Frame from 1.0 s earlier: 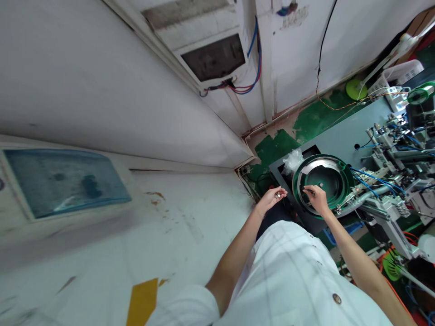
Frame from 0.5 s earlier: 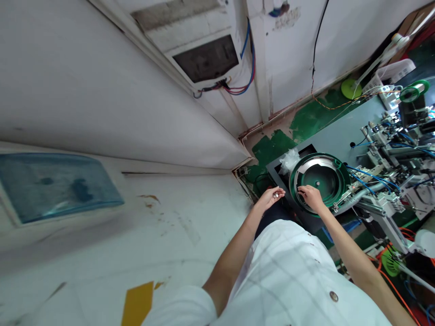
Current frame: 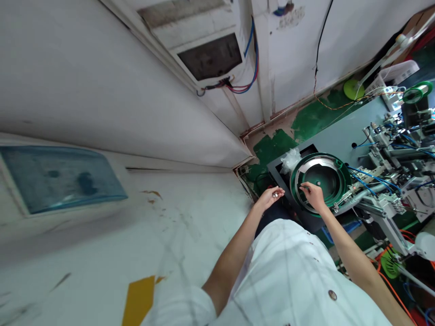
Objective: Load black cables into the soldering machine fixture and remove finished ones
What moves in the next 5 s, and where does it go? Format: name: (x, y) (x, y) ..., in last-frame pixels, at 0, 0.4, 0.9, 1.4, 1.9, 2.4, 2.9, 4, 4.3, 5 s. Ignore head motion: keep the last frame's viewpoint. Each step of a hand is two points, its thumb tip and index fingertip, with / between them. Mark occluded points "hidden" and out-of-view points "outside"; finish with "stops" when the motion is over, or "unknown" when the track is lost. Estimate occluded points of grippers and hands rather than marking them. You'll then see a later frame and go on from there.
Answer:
small metal connectors: (276, 194) (277, 194) (277, 194) (290, 196) (281, 198) (282, 198) (285, 197) (319, 208) (324, 216) (324, 217)
thin metal pick tool: (300, 187) (297, 186) (301, 186) (308, 186) (299, 182) (300, 179) (309, 183) (407, 239) (403, 226) (395, 218)
left hand: (278, 187)/(281, 189) (280, 187)/(283, 190) (281, 187)/(284, 189) (294, 189)/(300, 192) (285, 191)/(289, 193) (285, 190)/(290, 192) (288, 189)/(293, 192) (323, 208)/(328, 207) (330, 215)/(334, 215) (329, 215)/(334, 215)
right hand: (301, 187)/(299, 187) (298, 186)/(297, 187) (303, 185)/(301, 187) (310, 187)/(308, 186) (301, 182)/(299, 181) (301, 179)/(298, 180) (311, 183)/(309, 184) (413, 241)/(401, 236) (408, 226)/(397, 224) (398, 220)/(393, 215)

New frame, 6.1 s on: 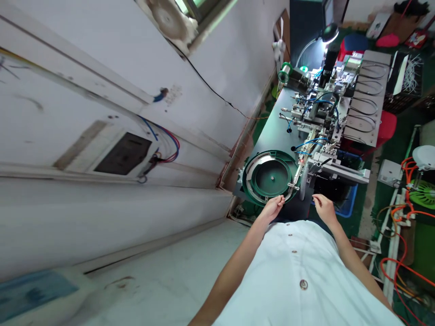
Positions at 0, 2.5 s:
thin metal pick tool: (313, 197) (345, 245)
right hand: (315, 199)/(311, 198) (352, 241)/(348, 239)

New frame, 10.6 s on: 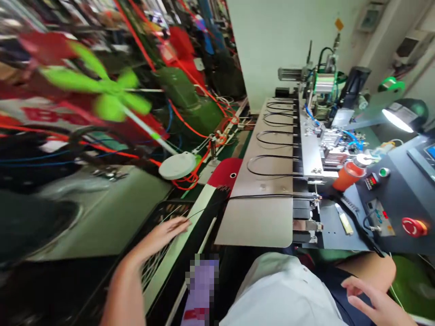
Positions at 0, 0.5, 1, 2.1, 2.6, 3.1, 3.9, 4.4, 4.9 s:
thin black cable: hidden hidden hidden (264, 175) (269, 180) (254, 181) stops
right hand: (349, 294)/(341, 287) (354, 304)/(344, 298) (346, 261)/(335, 258) (335, 205)/(333, 209) (337, 200)/(336, 204) (343, 209)/(341, 213) (336, 208)/(333, 212) (335, 209)/(332, 213) (328, 197)/(326, 204)

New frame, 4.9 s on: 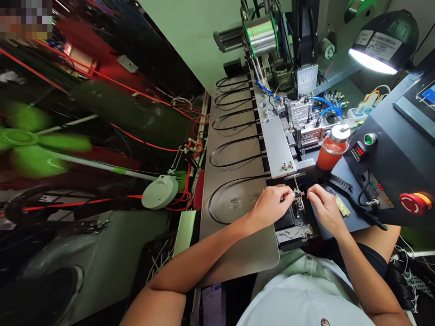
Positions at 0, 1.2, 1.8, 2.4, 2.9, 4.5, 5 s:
thin black cable: (209, 207) (207, 209) (206, 209) (207, 208) (209, 208) (209, 179) (209, 179)
left hand: (292, 194)/(293, 204) (292, 193)/(290, 204) (292, 193)/(290, 203) (292, 194)/(291, 203) (291, 197)/(296, 194) (151, 187)/(159, 179) (205, 224)/(203, 226)
right hand: (310, 194)/(311, 203) (309, 201)/(299, 193) (308, 204)/(298, 194) (305, 189)/(309, 200) (301, 188)/(305, 200) unknown

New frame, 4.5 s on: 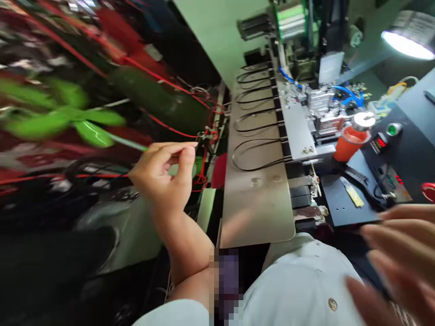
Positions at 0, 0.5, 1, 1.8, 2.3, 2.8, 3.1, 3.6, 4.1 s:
thin black cable: hidden hidden (213, 191) (228, 195) (215, 201) (208, 200) (208, 200) (210, 200) (218, 197)
left hand: (197, 152)/(200, 148) (223, 201)/(221, 203) (213, 192)/(211, 198) (318, 189)/(318, 193) (318, 184)/(316, 191) (306, 176)/(307, 186) (306, 176)/(306, 186) (307, 177)/(306, 186) (309, 183)/(314, 183)

